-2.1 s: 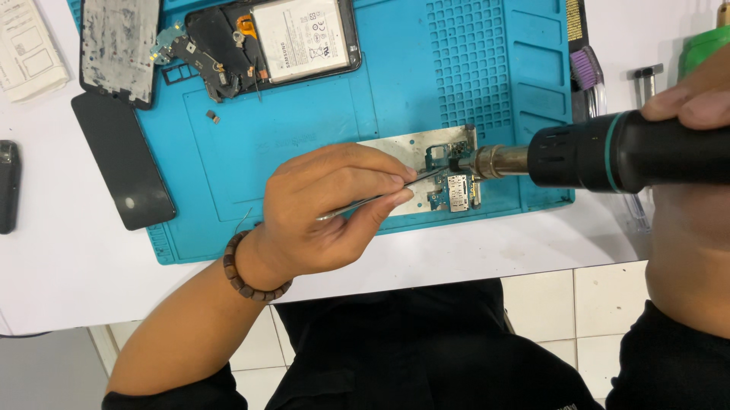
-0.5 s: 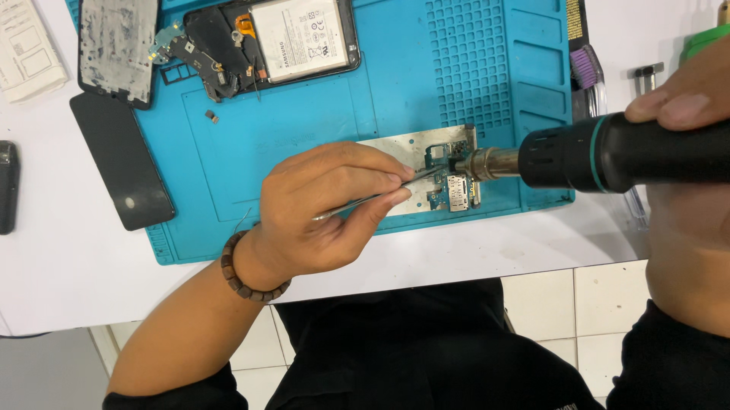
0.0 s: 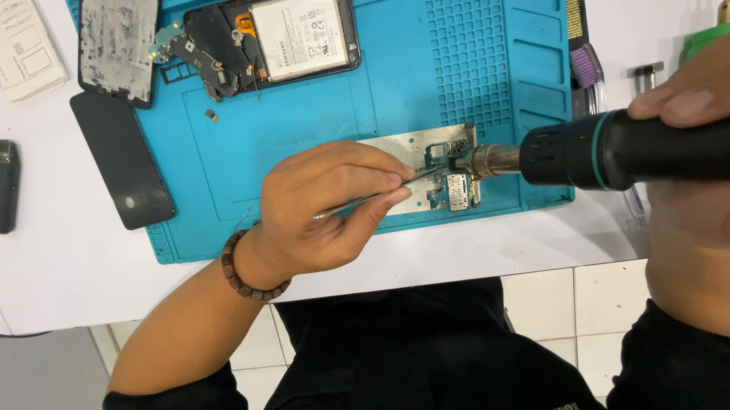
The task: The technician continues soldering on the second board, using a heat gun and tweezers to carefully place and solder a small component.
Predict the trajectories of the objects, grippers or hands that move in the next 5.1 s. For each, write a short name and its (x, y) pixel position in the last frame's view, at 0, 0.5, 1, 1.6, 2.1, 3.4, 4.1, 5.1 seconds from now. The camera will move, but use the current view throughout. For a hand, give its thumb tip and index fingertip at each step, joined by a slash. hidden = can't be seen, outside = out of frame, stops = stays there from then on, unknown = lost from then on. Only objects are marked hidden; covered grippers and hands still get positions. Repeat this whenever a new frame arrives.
right hand: (703, 156)/(682, 109) (710, 184)/(679, 114) (701, 173)/(696, 127) (700, 145)/(697, 111) (695, 160)/(694, 120) (716, 178)/(681, 124) (709, 144)/(658, 104) outside/(686, 125)

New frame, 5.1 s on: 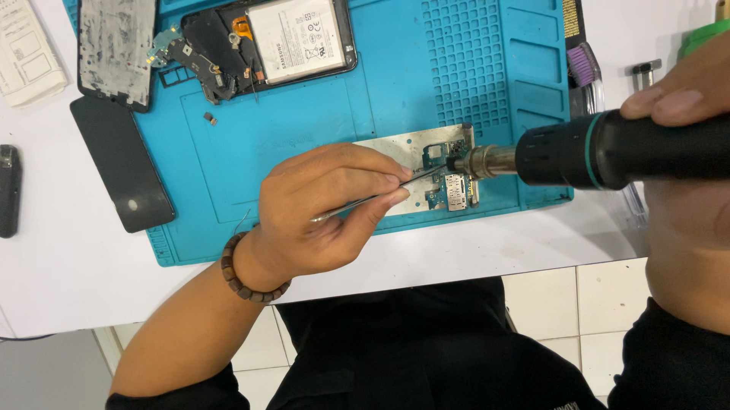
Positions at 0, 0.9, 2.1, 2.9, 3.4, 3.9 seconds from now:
right hand: outside/(684, 122) (666, 173)/(674, 96) (680, 182)/(664, 93) (688, 198)/(665, 104) outside/(704, 121) (722, 158)/(693, 118)

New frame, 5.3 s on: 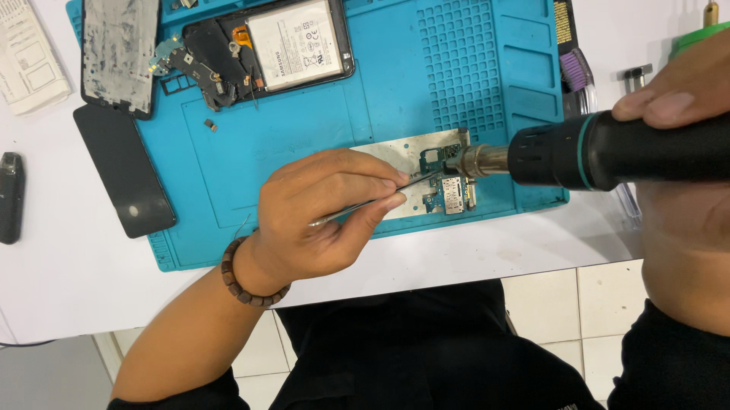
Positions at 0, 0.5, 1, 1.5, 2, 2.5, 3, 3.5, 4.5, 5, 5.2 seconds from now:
right hand: (706, 171)/(651, 115) (703, 205)/(658, 99) (689, 147)/(670, 115) (656, 117)/(617, 134) (691, 169)/(694, 128) (684, 102)/(645, 119) (694, 197)/(654, 104) (663, 182)/(643, 99) (725, 220)/(651, 107) (725, 124)/(677, 102) (682, 148)/(660, 112)

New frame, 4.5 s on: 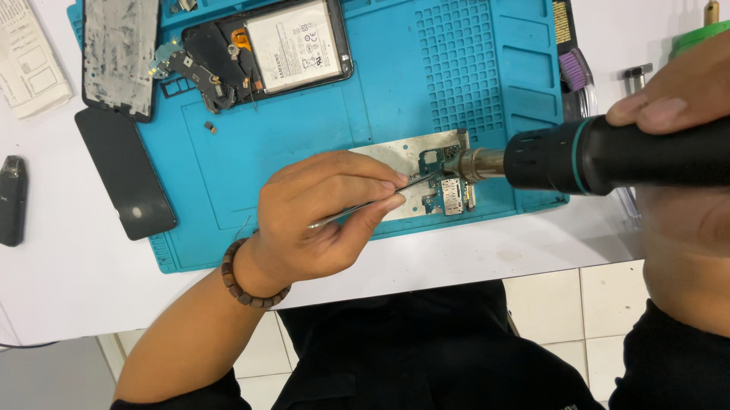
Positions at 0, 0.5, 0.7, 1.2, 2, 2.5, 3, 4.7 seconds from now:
black hot air gun with teal ring: (576, 156) (589, 157) (588, 158) (588, 156) (578, 159) (579, 162) (582, 159) (596, 154)
right hand: (726, 221)/(652, 108) (727, 123)/(679, 102) (684, 148)/(661, 112) (686, 152)/(675, 98) (630, 180)/(651, 97) (683, 162)/(652, 127) (666, 187)/(653, 99) (684, 159)/(692, 119)

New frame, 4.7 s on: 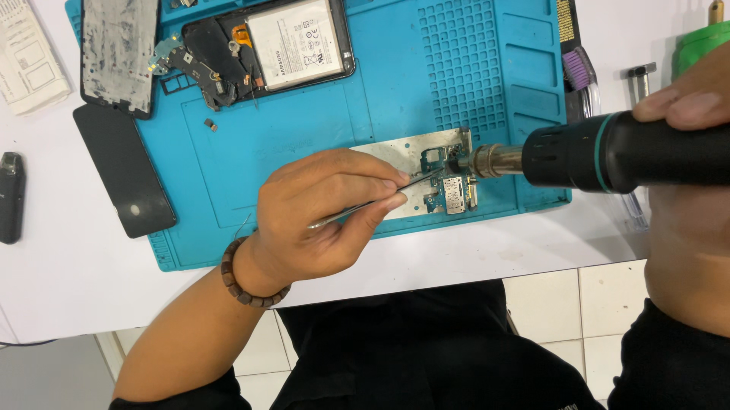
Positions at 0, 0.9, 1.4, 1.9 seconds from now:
black hot air gun with teal ring: (599, 153) (615, 161) (609, 161) (609, 161)
metal tweezers: (375, 199) (400, 199) stops
left hand: (399, 200)/(394, 195) (421, 198)/(422, 194) stops
right hand: (687, 158)/(696, 118) (694, 170)/(701, 122) (683, 194)/(692, 121) (675, 187)/(691, 120)

